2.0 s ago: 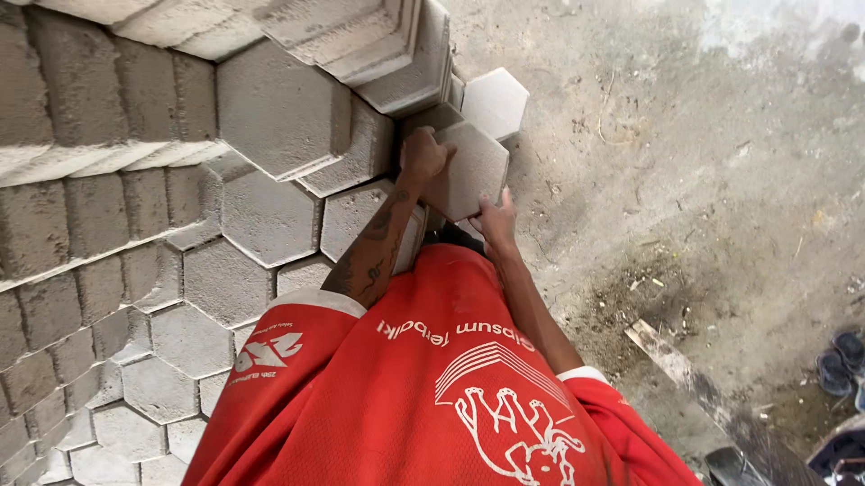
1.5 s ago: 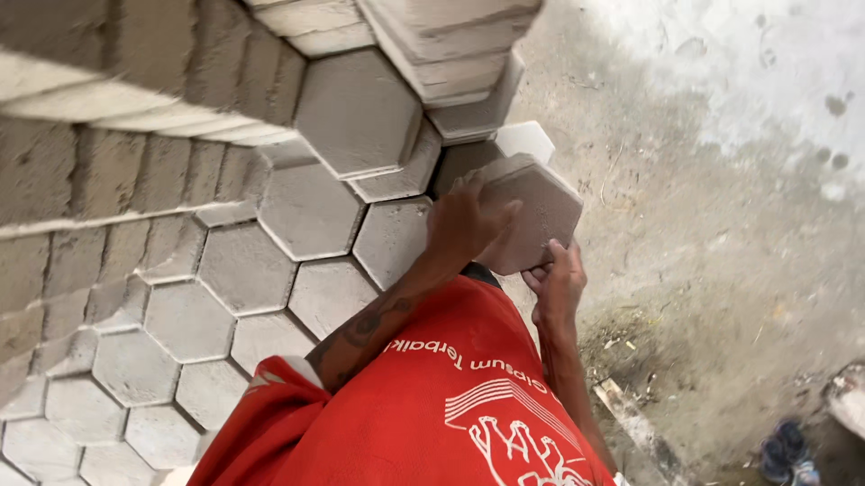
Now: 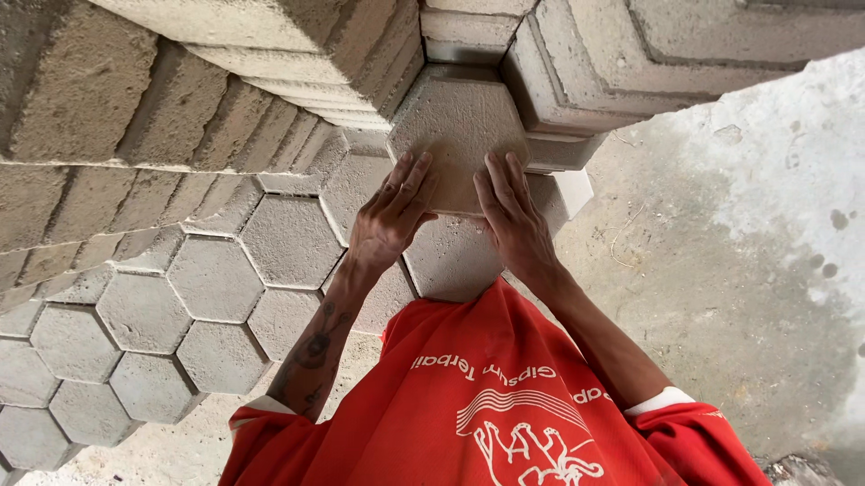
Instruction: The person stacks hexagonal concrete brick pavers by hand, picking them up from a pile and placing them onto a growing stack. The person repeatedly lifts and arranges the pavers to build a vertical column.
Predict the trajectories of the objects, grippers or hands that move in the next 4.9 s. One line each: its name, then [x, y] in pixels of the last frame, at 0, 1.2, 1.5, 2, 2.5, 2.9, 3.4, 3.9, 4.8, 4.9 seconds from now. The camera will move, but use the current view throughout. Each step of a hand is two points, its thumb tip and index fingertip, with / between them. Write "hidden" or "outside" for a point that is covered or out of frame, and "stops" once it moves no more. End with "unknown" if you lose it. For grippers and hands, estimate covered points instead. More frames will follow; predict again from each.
hexagonal concrete paver: [457, 143] [508, 187] stops
hexagonal concrete paver: [543, 203] [543, 203] [543, 203] [543, 203] [543, 203] [524, 216] [531, 233] [535, 249] [566, 291] [548, 276]
left hand: [437, 212]/[438, 175] [432, 304]/[429, 280] [418, 344]/[415, 323] [421, 391]/[421, 374] [510, 318]/[508, 308] [542, 288]/[531, 281] [525, 268]/[504, 265] [519, 275]/[499, 270] [523, 316]/[493, 300] [509, 304]/[474, 283]
right hand: [469, 213]/[474, 174] [471, 280]/[475, 249] [445, 289]/[448, 260] [478, 311]/[501, 285] [543, 281]/[535, 260] [559, 210]/[564, 201] [563, 226]/[567, 197] [568, 241]/[574, 215] [641, 312]/[624, 256] [633, 301]/[621, 247]

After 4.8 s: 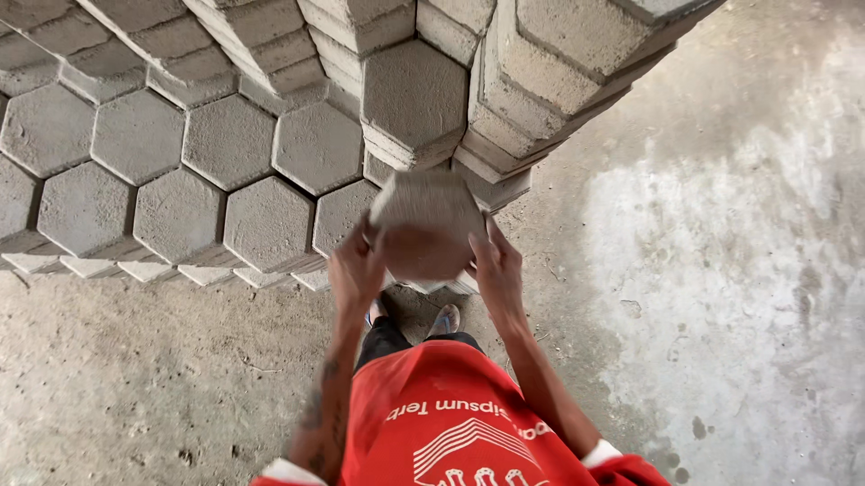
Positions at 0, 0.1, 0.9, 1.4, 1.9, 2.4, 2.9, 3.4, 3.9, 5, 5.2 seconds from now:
hexagonal concrete paver: [427, 227] [418, 201] [414, 101] [414, 56] [412, 90] hidden hidden hidden hidden hidden hidden
hexagonal concrete paver: [433, 223] [433, 223] [433, 223] [433, 223] [433, 223] [433, 223] [429, 237] [434, 249] [454, 296] [421, 52] [422, 48]
left hand: [384, 228]/[369, 218] [377, 203]/[361, 186] [387, 155]/[352, 82] [385, 113]/[348, 40] [379, 178]/[359, 142] [422, 306]/[419, 300] [424, 274]/[408, 270] [420, 284]/[405, 278] [439, 328]/[417, 319] [406, 134]/[362, 76] [396, 135]/[348, 57]
right hand: [465, 228]/[477, 207] [463, 215]/[477, 195] [399, 172]/[455, 150] [402, 119]/[453, 101] [433, 177]/[447, 149] [486, 271]/[485, 272] [455, 276]/[466, 279] [451, 251]/[458, 228] [479, 302]/[488, 289] [439, 142]/[482, 119] [408, 147]/[468, 115]

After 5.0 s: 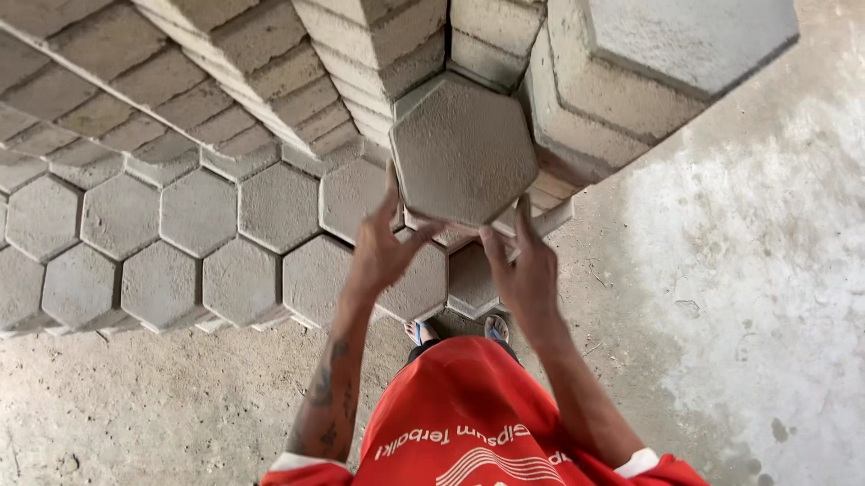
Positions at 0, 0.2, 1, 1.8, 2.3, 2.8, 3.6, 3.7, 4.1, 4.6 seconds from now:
hexagonal concrete paver: [464, 151] [461, 141] [456, 112] [456, 112] [456, 112] [456, 112] [456, 112] [456, 112] [456, 112] hidden
hexagonal concrete paver: [472, 278] [472, 278] [472, 278] [472, 278] [462, 277] [466, 292] [581, 419] [599, 415] [532, 234] [493, 224]
left hand: [454, 225]/[402, 166] [440, 213]/[386, 146] [429, 183]/[388, 129] [505, 361]/[498, 353] [465, 313]/[453, 312] [462, 315]/[443, 313] [499, 371]/[459, 346] [490, 335]/[446, 310] [450, 186]/[409, 155] [437, 223]/[419, 166]
right hand: [486, 223]/[524, 190] [454, 228]/[509, 186] [484, 201]/[506, 163] [529, 318]/[535, 314] [479, 281]/[497, 280] [485, 288]/[492, 273] [573, 351]/[568, 309] [569, 327]/[571, 278] [553, 201]/[585, 165] [504, 240]/[520, 191]

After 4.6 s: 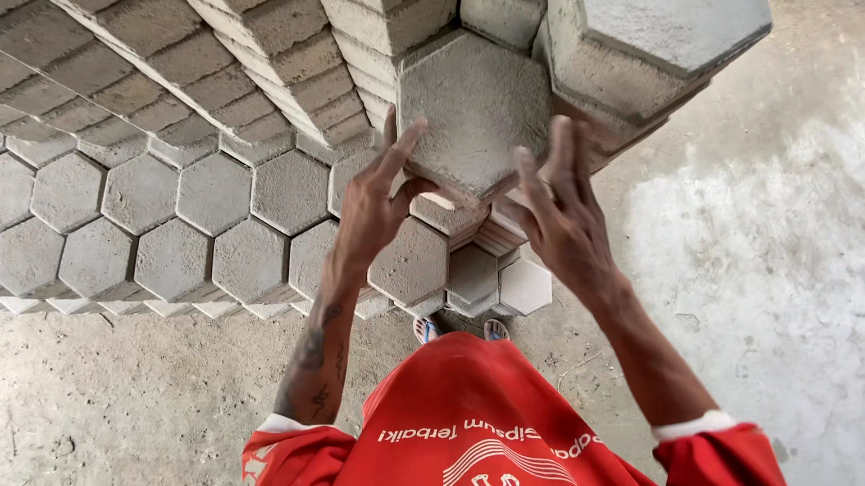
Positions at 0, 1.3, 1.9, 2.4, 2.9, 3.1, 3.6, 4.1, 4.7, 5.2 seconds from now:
hexagonal concrete paver: [474, 117] hidden hidden hidden hidden hidden hidden hidden [501, 115] hidden
hexagonal concrete paver: [472, 273] [472, 273] [472, 273] [464, 266] [467, 272] [469, 273] [468, 283] [486, 313] [531, 305] [494, 99]
left hand: [434, 185]/[420, 125] [456, 199]/[453, 175] [494, 351]/[490, 343] [450, 321]/[452, 320] [444, 327]/[445, 330] [453, 325]/[449, 323] [459, 312]/[449, 309] [478, 348]/[462, 342] [491, 318]/[444, 283] [438, 90]/[387, 46]
right hand: [498, 202]/[514, 148] [508, 193]/[502, 166] [527, 329]/[537, 328] [461, 274]/[456, 265] [489, 279]/[493, 272] [491, 297]/[492, 304] [484, 277]/[488, 262] [512, 320]/[524, 312] [605, 333]/[595, 269] [584, 179]/[609, 115]

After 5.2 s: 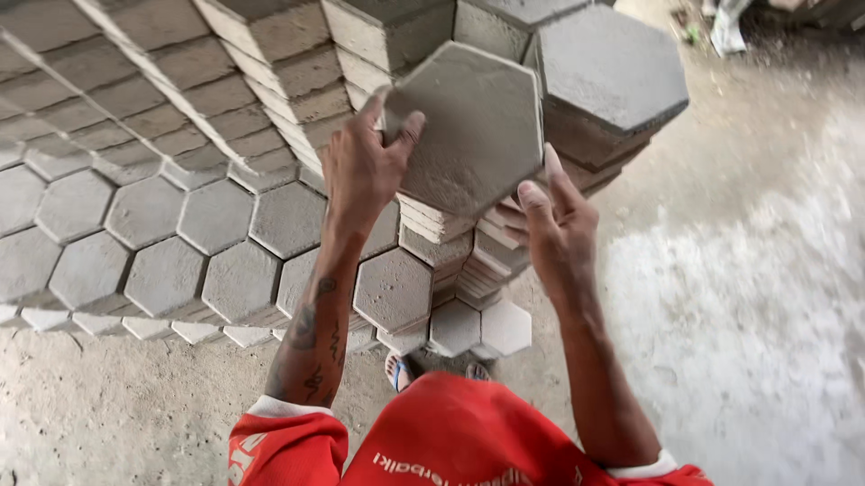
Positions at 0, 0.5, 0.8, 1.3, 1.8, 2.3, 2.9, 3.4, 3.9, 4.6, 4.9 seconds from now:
hexagonal concrete paver: [464, 130] [420, 46] [415, 11] [417, 122] hidden hidden hidden hidden hidden hidden hidden
hexagonal concrete paver: [393, 289] [393, 289] [393, 289] [393, 289] [393, 289] [393, 289] [391, 283] [392, 321] [393, 318] [338, 219] [344, 210]
left hand: [418, 118]/[381, 84] [396, 160]/[422, 133] [397, 116]/[413, 85] [412, 132]/[408, 100] [353, 322]/[357, 309] [309, 283]/[321, 274] [336, 279]/[352, 276] [381, 295]/[395, 275] [396, 293]/[403, 278] [301, 193]/[303, 183] [303, 181]/[307, 171]
right hand: [527, 189]/[549, 144] [483, 169]/[473, 131] [487, 130]/[468, 97] [476, 142]/[483, 108] [402, 314]/[401, 296] [357, 291]/[366, 317] [407, 283]/[433, 278] [395, 347]/[388, 359] [378, 342]/[389, 340] [335, 209]/[362, 219] [345, 201]/[371, 213]

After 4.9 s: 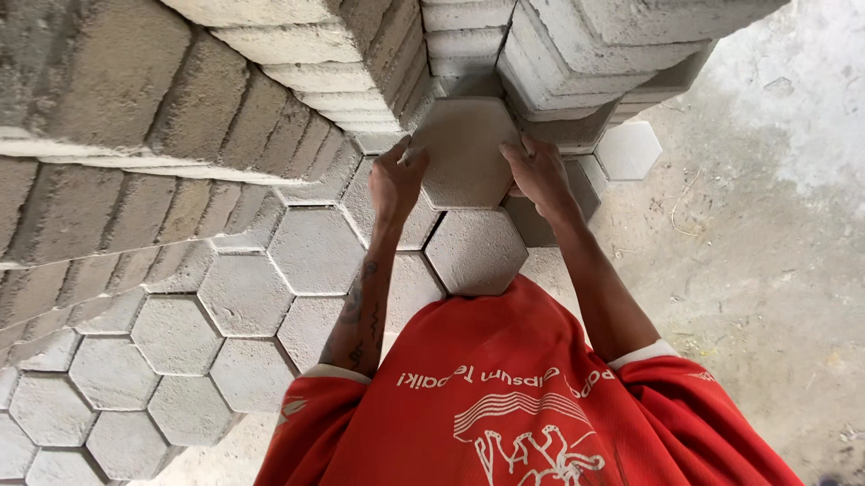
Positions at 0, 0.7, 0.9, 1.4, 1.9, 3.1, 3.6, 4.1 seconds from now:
hexagonal concrete paver: [465, 151] [464, 110] [463, 112] [468, 124] [468, 124] [468, 124] [468, 124] hidden
hexagonal concrete paver: [562, 205] [562, 205] [562, 205] [562, 205] [549, 204] [575, 232] [616, 247] [505, 164]
left hand: [427, 154]/[410, 137] [452, 164]/[448, 122] [452, 168]/[449, 121] [467, 191]/[456, 162] [565, 310]/[565, 294] [576, 264]/[548, 268] [605, 267]/[566, 265] [467, 165]/[464, 174]
right hand: [503, 142]/[523, 133] [483, 157]/[473, 118] [478, 173]/[473, 124] [547, 194]/[549, 173] [591, 197]/[610, 181] [598, 212]/[597, 189] [680, 241]/[673, 207] [576, 177]/[564, 141]

